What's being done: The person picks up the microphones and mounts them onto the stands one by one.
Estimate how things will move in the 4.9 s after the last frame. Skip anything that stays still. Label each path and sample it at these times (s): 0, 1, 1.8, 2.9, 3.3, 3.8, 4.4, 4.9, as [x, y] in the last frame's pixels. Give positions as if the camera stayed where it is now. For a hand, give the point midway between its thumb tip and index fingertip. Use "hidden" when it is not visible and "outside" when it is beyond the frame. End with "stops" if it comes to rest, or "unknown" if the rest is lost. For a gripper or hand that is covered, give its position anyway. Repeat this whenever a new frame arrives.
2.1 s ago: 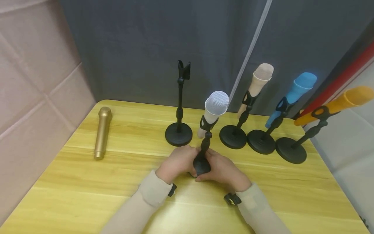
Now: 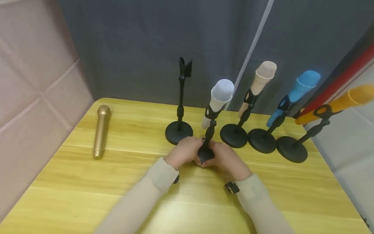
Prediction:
white microphone on black stand: [213, 120] [216, 104] [216, 100] stops
left hand: [202, 158] [205, 140] [204, 137] [148, 125] [117, 119] [98, 126] [99, 130] [102, 130]
right hand: [203, 158] [206, 140] [206, 134] [198, 130] [187, 123] [183, 116] [180, 112] [177, 104]

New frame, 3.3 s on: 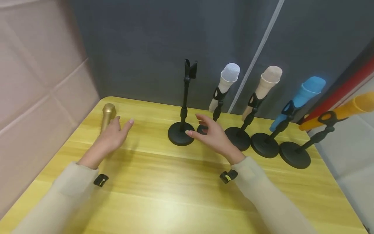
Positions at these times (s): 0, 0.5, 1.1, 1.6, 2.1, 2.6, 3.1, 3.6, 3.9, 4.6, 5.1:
gold microphone: [106, 124] [105, 129] [105, 128] [107, 127] [122, 122] [138, 119] [154, 109] [161, 97] [161, 84] [179, 78] [197, 82]
black microphone stand: [184, 110] [184, 110] [184, 110] [185, 109] [183, 110] [184, 115] [184, 125] [185, 132] [185, 137] [186, 148] [185, 148]
left hand: [122, 118] [103, 124] [104, 128] [107, 128] [124, 125] [140, 121] [156, 113] [163, 101] [168, 91] [184, 91] [197, 97]
right hand: [191, 124] [187, 116] [185, 113] [181, 105] [179, 109] [178, 115] [178, 126] [179, 135] [179, 140] [179, 151] [179, 151]

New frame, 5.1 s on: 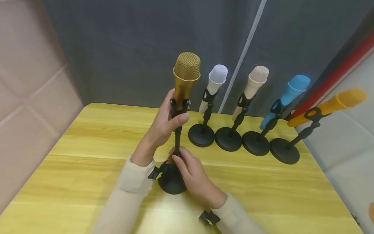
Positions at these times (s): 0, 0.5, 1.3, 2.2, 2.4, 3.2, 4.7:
left hand: [186, 101] [189, 102] [189, 101] [192, 105] [193, 105] [190, 106] [188, 152]
right hand: [170, 157] [170, 157] [170, 158] [171, 157] [171, 157] [171, 158] [171, 178]

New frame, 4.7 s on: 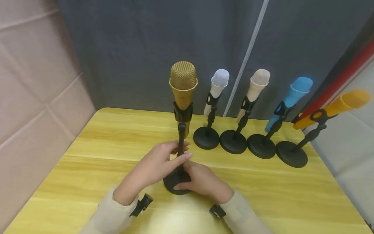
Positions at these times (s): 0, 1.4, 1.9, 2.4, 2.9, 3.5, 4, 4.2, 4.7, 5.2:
left hand: [191, 152] [188, 160] stops

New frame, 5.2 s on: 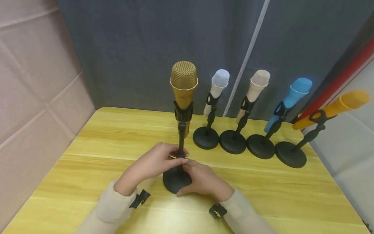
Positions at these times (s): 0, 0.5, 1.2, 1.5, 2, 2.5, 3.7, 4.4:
gold microphone: [184, 96] [184, 96] [184, 96] [184, 96] [184, 96] [183, 96] [181, 126] [182, 127]
black microphone stand: [181, 155] [181, 155] [181, 156] [181, 155] [181, 156] [181, 156] [179, 164] [180, 164]

